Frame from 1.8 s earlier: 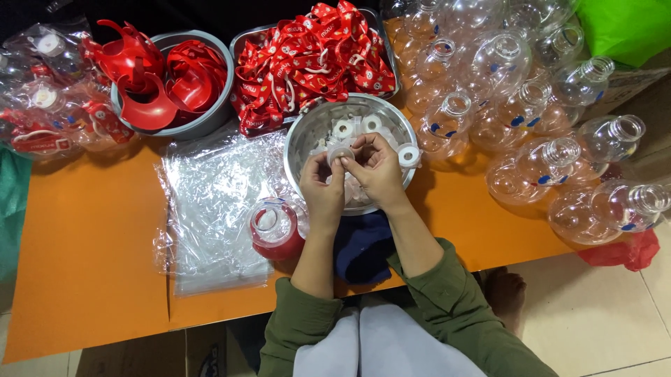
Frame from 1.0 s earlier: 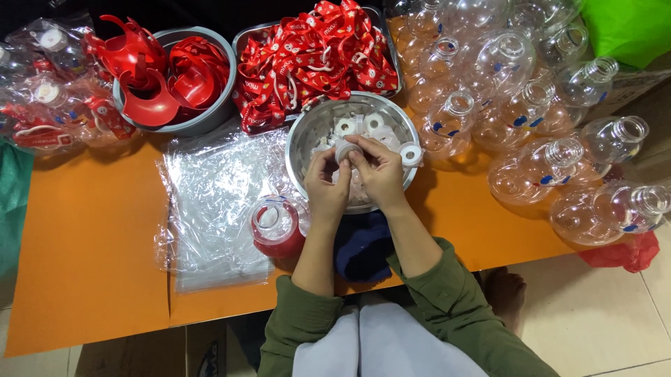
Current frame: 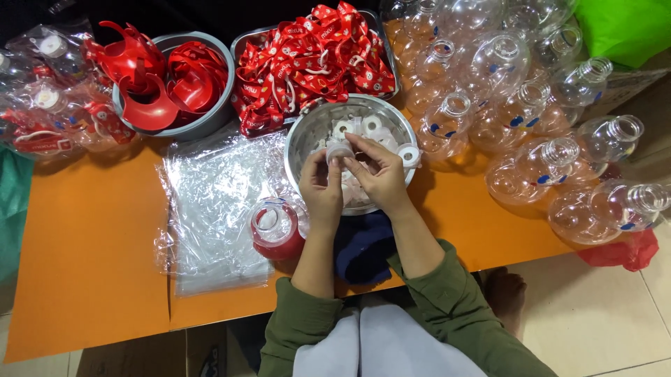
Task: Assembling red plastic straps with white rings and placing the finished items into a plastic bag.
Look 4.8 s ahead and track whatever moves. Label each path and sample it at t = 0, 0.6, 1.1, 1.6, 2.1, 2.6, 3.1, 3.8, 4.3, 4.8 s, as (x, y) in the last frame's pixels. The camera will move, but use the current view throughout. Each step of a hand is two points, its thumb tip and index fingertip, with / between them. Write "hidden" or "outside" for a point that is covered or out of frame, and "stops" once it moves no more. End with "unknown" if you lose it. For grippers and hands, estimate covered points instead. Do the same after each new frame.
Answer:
left hand: (333, 159)/(332, 152) (341, 159)/(337, 160) (336, 158)/(333, 159) (337, 158)/(334, 154) (336, 163)/(330, 157) (336, 160)/(332, 152) (338, 157)/(335, 157) (336, 160)/(332, 155) (338, 159)/(332, 150) (331, 154)/(324, 136)

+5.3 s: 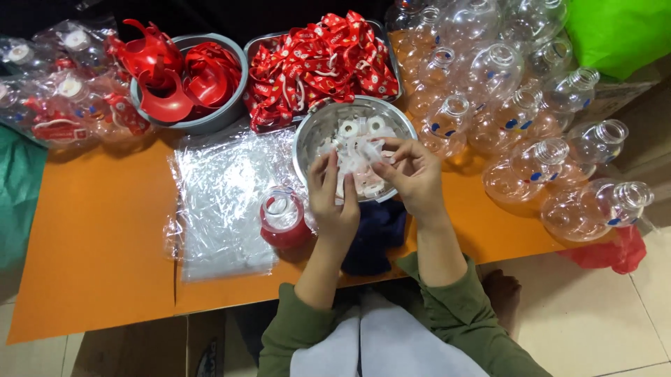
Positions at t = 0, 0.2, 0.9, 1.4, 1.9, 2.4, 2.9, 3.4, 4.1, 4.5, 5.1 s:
white bottle cap: (362, 155) (329, 173) (272, 205) stops
left hand: (348, 173)/(333, 151) (295, 212)/(287, 202) (292, 209)/(265, 195) (295, 208)/(265, 194) (299, 208)/(263, 194) (299, 206)/(265, 192) (298, 205)/(262, 195) stops
right hand: (375, 164)/(395, 167) (328, 189)/(333, 154) (275, 215)/(254, 193) (272, 218)/(253, 192) (274, 219)/(259, 193) (268, 226)/(261, 176) (264, 220)/(264, 176) (273, 217)/(272, 180) (266, 224)/(283, 173) (268, 222)/(284, 173) (268, 220)/(279, 178)

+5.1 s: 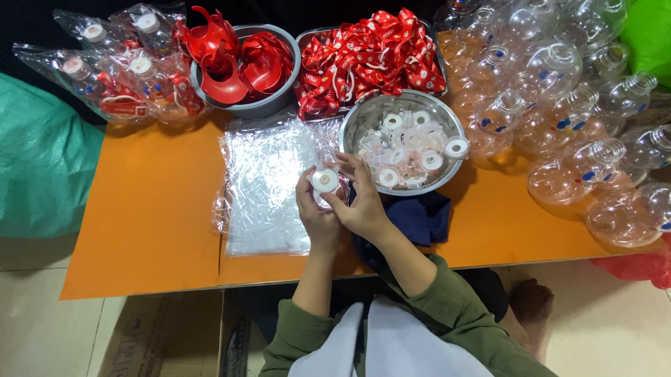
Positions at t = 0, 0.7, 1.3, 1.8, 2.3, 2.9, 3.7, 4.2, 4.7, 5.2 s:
white bottle cap: (325, 180) (325, 178) (323, 177) (324, 177) (331, 165) stops
red strap with white ring: hidden hidden hidden hidden hidden hidden (383, 65) (378, 105) (377, 123) (383, 116)
left hand: (345, 186)/(312, 173) (345, 185)/(306, 171) (341, 183)/(306, 171) (344, 182)/(309, 170) (340, 180)/(299, 165) (384, 132)/(376, 101) (383, 123)/(358, 100) (385, 125)/(374, 112) (385, 131)/(378, 125) (392, 122)/(389, 136)
right hand: (320, 194)/(336, 154) (320, 192)/(338, 148) (319, 192)/(332, 141) (317, 194)/(331, 145) (329, 186)/(341, 141) (381, 111)/(380, 100) (396, 80)/(392, 71) (390, 126)/(383, 118) (373, 110)/(367, 107) (367, 91)/(365, 95)

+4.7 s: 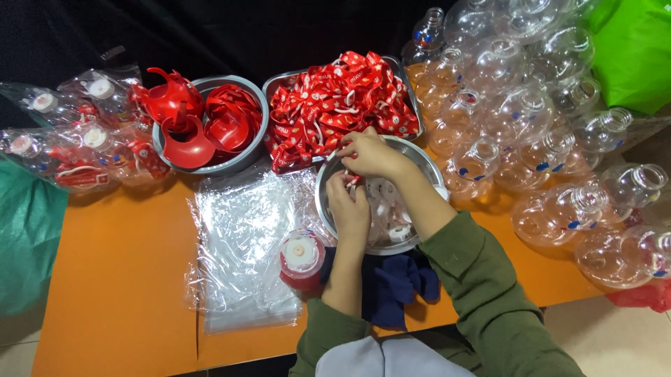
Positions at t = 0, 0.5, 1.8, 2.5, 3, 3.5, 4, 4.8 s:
red strap with white ring: (350, 176) (355, 174) (363, 221) (369, 229) (351, 257) (369, 255) (375, 245) (370, 234)
left hand: (359, 186)/(350, 181) (362, 187)/(362, 200) (382, 265)/(382, 276) (364, 249)/(368, 250) (300, 240)/(324, 236) (359, 241)/(368, 238) (378, 252)/(380, 240) (379, 259)/(372, 236)
right hand: (345, 161)/(339, 157) (336, 145)/(335, 146) (372, 150)/(341, 133) (364, 165)/(355, 161) (367, 233)/(355, 228) (368, 228)/(367, 231) (380, 210)/(372, 210) (385, 192)/(368, 197)

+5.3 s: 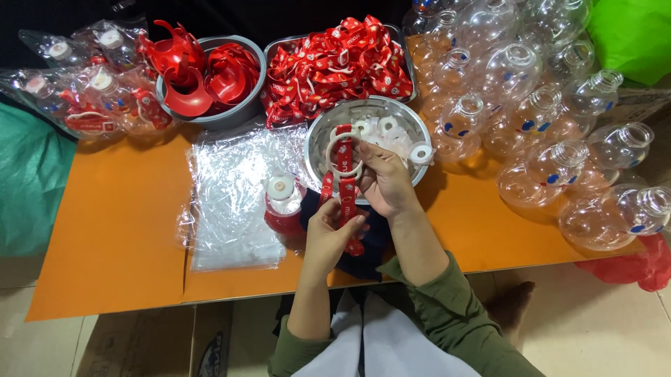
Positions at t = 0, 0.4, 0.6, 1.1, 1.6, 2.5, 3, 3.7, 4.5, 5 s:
red strap with white ring: (344, 183) (342, 184) (345, 183) (338, 186) (340, 191) (343, 198) (347, 195) (343, 175) (349, 188) (347, 195)
left hand: (365, 215)/(356, 198) (343, 201)/(350, 200) (348, 204)/(352, 207) (344, 194)/(340, 175) (344, 196)/(347, 188) (326, 179)/(330, 164) (342, 188)/(350, 170) (352, 212)/(364, 211) (344, 217)/(329, 189) (338, 177)/(346, 173)
right hand: (361, 146)/(346, 140) (356, 148)/(343, 142) (359, 141)/(347, 136) (350, 156)/(339, 144) (351, 154)/(342, 145) (353, 196)/(339, 191) (342, 176)/(344, 160) (343, 119)/(353, 100) (342, 127)/(350, 112) (338, 154)/(344, 129)

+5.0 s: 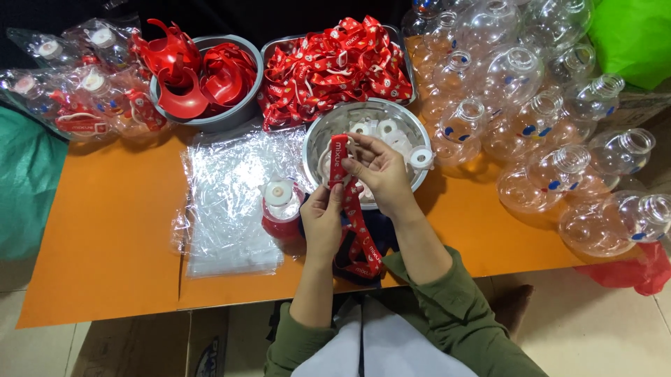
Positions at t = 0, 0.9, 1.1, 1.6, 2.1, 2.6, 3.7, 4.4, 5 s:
left hand: (340, 183)/(348, 179) (343, 185)/(346, 189) (340, 182)/(346, 188) (319, 187)/(329, 171) (340, 194)/(342, 177) (342, 195)/(343, 188) (334, 195)/(335, 185) (324, 183)/(323, 171) (324, 182)/(321, 170)
right hand: (341, 160)/(347, 135) (346, 168)/(350, 154) (347, 178)/(348, 169) (357, 192)/(339, 182) (352, 169)/(349, 161) (345, 169)/(346, 150) (357, 206)/(335, 201) (356, 220)/(351, 207) (378, 221)/(374, 203)

